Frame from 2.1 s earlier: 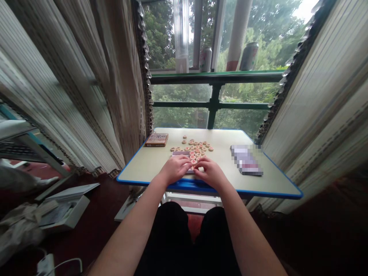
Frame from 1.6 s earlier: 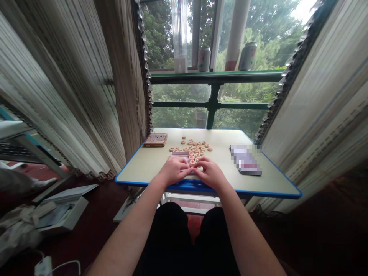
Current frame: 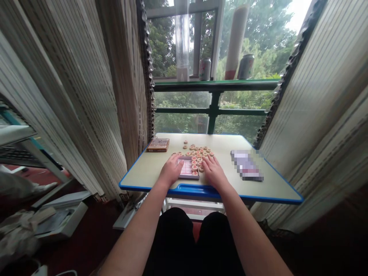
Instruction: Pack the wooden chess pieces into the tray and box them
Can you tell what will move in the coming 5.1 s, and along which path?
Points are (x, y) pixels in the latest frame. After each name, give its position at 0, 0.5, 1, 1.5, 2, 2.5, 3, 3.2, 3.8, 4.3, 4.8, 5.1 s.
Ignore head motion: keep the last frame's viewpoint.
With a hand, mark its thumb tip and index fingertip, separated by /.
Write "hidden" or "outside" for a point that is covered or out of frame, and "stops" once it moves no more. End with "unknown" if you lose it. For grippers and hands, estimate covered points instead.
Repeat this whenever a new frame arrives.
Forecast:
left hand: (182, 159)/(183, 156) (186, 137)/(187, 140) (185, 143)/(186, 145) (182, 143)/(184, 144) (185, 143)/(186, 145) (190, 142)/(190, 141) unknown

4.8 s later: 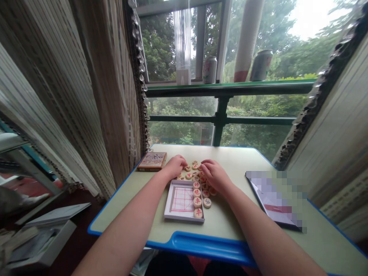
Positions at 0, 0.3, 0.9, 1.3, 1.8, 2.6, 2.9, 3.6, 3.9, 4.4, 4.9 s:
round wooden chess piece, red character: (185, 166) (191, 162) (195, 165) (195, 165) (192, 173) (195, 212) stops
left hand: (185, 165)/(188, 167) (193, 164)/(193, 159) (197, 165)/(197, 162) (197, 167)/(194, 163) (194, 172)/(192, 172) (192, 207)/(187, 211) (194, 213)/(192, 215) (196, 215)/(191, 215) (193, 213)/(192, 215) (193, 215)/(191, 218) (192, 210)/(189, 212)
right hand: (201, 164)/(198, 168) (199, 167)/(196, 163) (196, 168)/(195, 165) (195, 169)/(197, 167) (202, 184)/(201, 183) (200, 218)/(197, 217) (202, 217)/(196, 218) (204, 215)/(199, 216) (203, 213)/(200, 216) (202, 211)/(200, 215) (215, 194)/(212, 196)

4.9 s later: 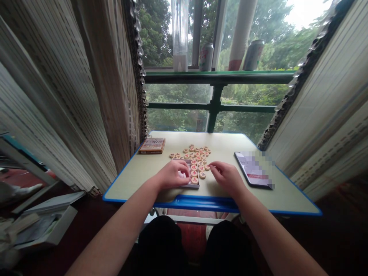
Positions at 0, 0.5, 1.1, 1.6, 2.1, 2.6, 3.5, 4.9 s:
round wooden chess piece, red character: (207, 168) (207, 168) (207, 168) (186, 158) (185, 157) (185, 159) (187, 164) (188, 164)
left hand: (191, 179)/(189, 180) (182, 158)/(182, 150) (177, 156)/(177, 144) (177, 158)/(182, 159) (181, 158)/(186, 156) (186, 161)/(187, 158) (186, 166)/(186, 166) (186, 165)/(184, 167)
right hand: (210, 166)/(207, 169) (209, 166)/(210, 157) (207, 169)/(207, 168) (189, 161)/(189, 159) (187, 160)/(187, 158) (188, 161)/(187, 160) (196, 156)/(192, 158) (198, 157)/(193, 160)

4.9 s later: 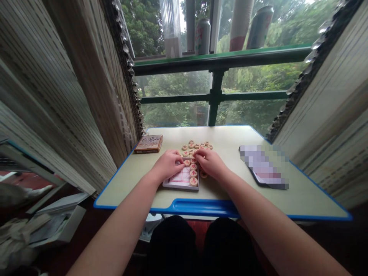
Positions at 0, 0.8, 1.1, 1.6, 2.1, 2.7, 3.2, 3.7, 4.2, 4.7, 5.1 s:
shallow white tray with red grid sheet: (182, 175) (185, 177) (186, 178) (187, 177) (186, 179) (186, 177) (188, 178) (190, 182) (191, 180) (188, 177) (188, 177)
left hand: (185, 165)/(183, 167) (175, 157)/(178, 159) (175, 162)/(179, 162) (173, 162)/(181, 161) (174, 162)/(181, 161) (174, 161)/(179, 160) (175, 163)/(180, 163) (184, 158)/(185, 158) (186, 152)/(186, 154) (180, 162)/(180, 164) (180, 162)/(180, 164)
right hand: (197, 156)/(192, 159) (206, 157)/(200, 157) (206, 157)/(202, 152) (215, 154)/(208, 148) (213, 152)/(206, 149) (211, 153)/(205, 152) (213, 156)/(207, 152) (211, 151)/(207, 151) (204, 146)/(203, 144) (202, 149)/(201, 146) (206, 149)/(205, 149)

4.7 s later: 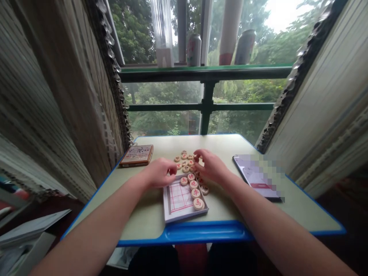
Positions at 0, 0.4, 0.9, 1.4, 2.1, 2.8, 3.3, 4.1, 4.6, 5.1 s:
left hand: (173, 175)/(173, 176) (173, 174)/(173, 177) (172, 171)/(173, 175) (176, 164)/(179, 164) (176, 163)/(180, 163) (177, 160)/(178, 165) (178, 159)/(179, 157) (180, 162)/(178, 163) (192, 162)/(190, 158) (186, 158)/(185, 161)
right hand: (196, 160)/(194, 156) (200, 159)/(199, 159) (201, 160)/(201, 161) (202, 160)/(202, 161) (203, 160)/(203, 160) (202, 161)/(201, 160) (201, 156)/(200, 151) (202, 159)/(199, 157) (192, 160)/(192, 160) (189, 162)/(188, 160)

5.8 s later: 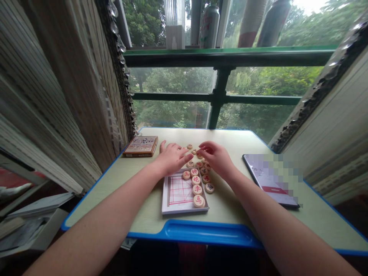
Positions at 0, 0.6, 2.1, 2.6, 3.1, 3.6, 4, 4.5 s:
round wooden chess piece, red character: hidden (177, 159) (178, 179) stops
round wooden chess piece, red character: hidden hidden (193, 157) (192, 156) (193, 156) (185, 169) (186, 172) (187, 172)
left hand: (192, 154)/(190, 153) (189, 158)/(188, 156) (192, 166)/(187, 159) (192, 162)/(189, 158) (194, 166)/(194, 157) (187, 175)/(183, 169) (188, 177)/(185, 172) (188, 176)/(185, 173)
right hand: (198, 151)/(198, 149) (201, 149)/(200, 146) (193, 156)/(195, 151) (195, 158)/(195, 152) (196, 156)/(202, 152) (203, 147)/(204, 150) stops

